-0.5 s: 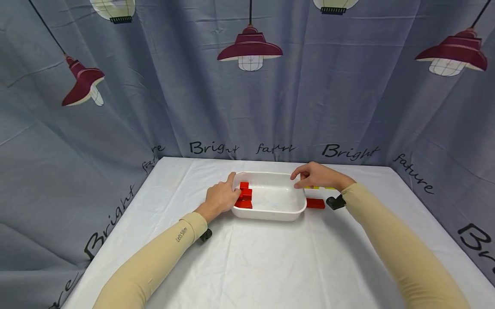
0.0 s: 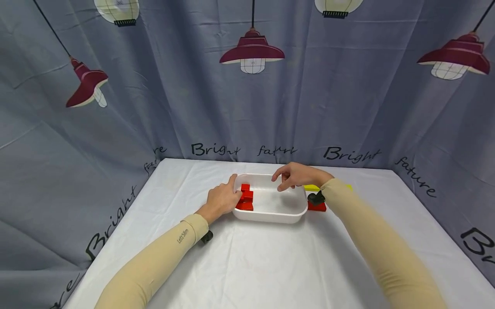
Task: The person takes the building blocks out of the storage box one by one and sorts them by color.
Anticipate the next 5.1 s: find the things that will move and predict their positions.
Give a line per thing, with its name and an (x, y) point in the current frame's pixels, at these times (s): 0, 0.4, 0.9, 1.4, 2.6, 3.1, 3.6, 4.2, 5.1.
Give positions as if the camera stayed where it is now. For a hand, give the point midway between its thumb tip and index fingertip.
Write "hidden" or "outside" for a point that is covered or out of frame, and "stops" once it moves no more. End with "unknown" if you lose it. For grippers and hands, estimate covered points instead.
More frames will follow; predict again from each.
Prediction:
red cube block: (248, 196) (248, 196) (248, 196) (248, 196) (250, 197) (256, 195) (268, 190) (283, 188) (315, 186)
right hand: (281, 186) (268, 188) (261, 191) (258, 194) (260, 198) (264, 194) (277, 190) (293, 188) (325, 185)

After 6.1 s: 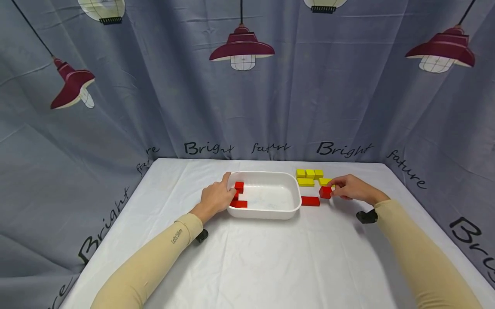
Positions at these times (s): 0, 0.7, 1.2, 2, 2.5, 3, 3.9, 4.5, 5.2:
right hand: (334, 191) (336, 198) (336, 195) (316, 180) (297, 179) (279, 180) (258, 184) (252, 186) (247, 189)

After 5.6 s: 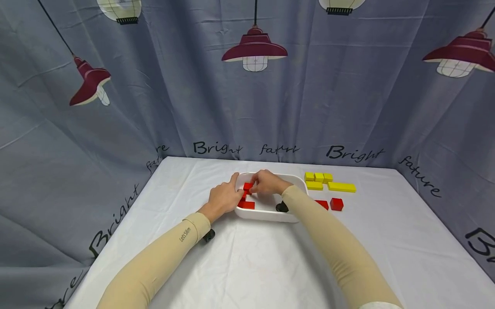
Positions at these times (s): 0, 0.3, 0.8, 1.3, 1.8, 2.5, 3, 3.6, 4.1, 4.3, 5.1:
red cube block: (248, 188) (250, 187) (259, 184) (277, 179) (297, 176) (321, 180) (339, 188) (351, 200) (352, 206) stops
right hand: (257, 190) (259, 188) (268, 183) (285, 177) (306, 176) (332, 180) (349, 187) (361, 199) (362, 206) (361, 206) (347, 196)

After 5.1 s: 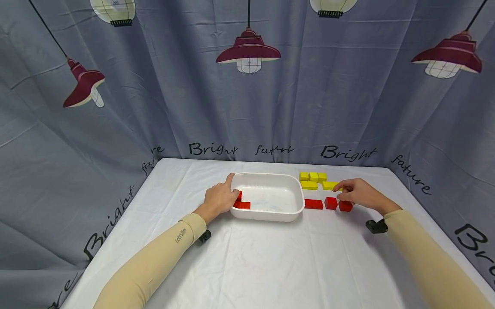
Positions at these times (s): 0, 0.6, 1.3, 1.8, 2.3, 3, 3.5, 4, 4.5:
flat red rectangular block: (242, 205) (242, 205) (242, 205) (242, 205) (242, 205) (242, 205) (241, 206) (247, 203) (255, 199)
right hand: (341, 194) (323, 190) (295, 186) (276, 189) (265, 193) (254, 203) (253, 206) (260, 204) (266, 199)

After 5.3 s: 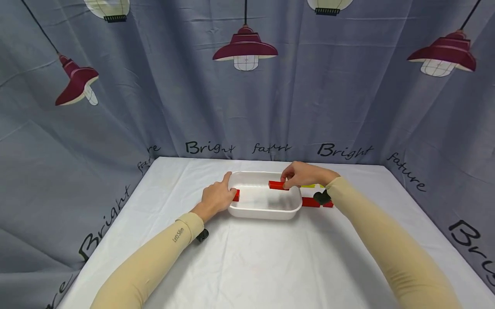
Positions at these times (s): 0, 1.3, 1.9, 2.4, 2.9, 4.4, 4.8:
flat red rectangular block: (278, 185) (319, 203) (316, 211) (313, 212) stops
right hand: (290, 187) (330, 204) (327, 213) (323, 214) (322, 214) (275, 188) (262, 187)

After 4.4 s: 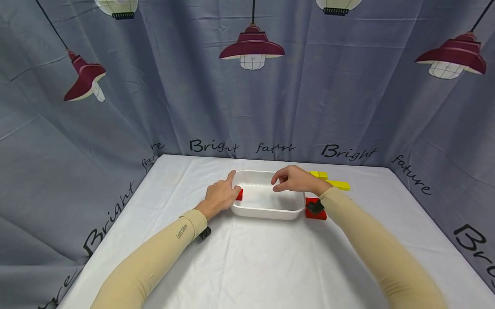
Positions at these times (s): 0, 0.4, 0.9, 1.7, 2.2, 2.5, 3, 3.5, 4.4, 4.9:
red cube block: (240, 195) (240, 195) (240, 195) (240, 195) (240, 193) (243, 193) (254, 190) (272, 189) (313, 193) (332, 202)
right hand: (279, 188) (266, 187) (253, 187) (248, 194) (248, 193) (251, 193) (261, 190) (280, 188) (323, 194) (341, 204)

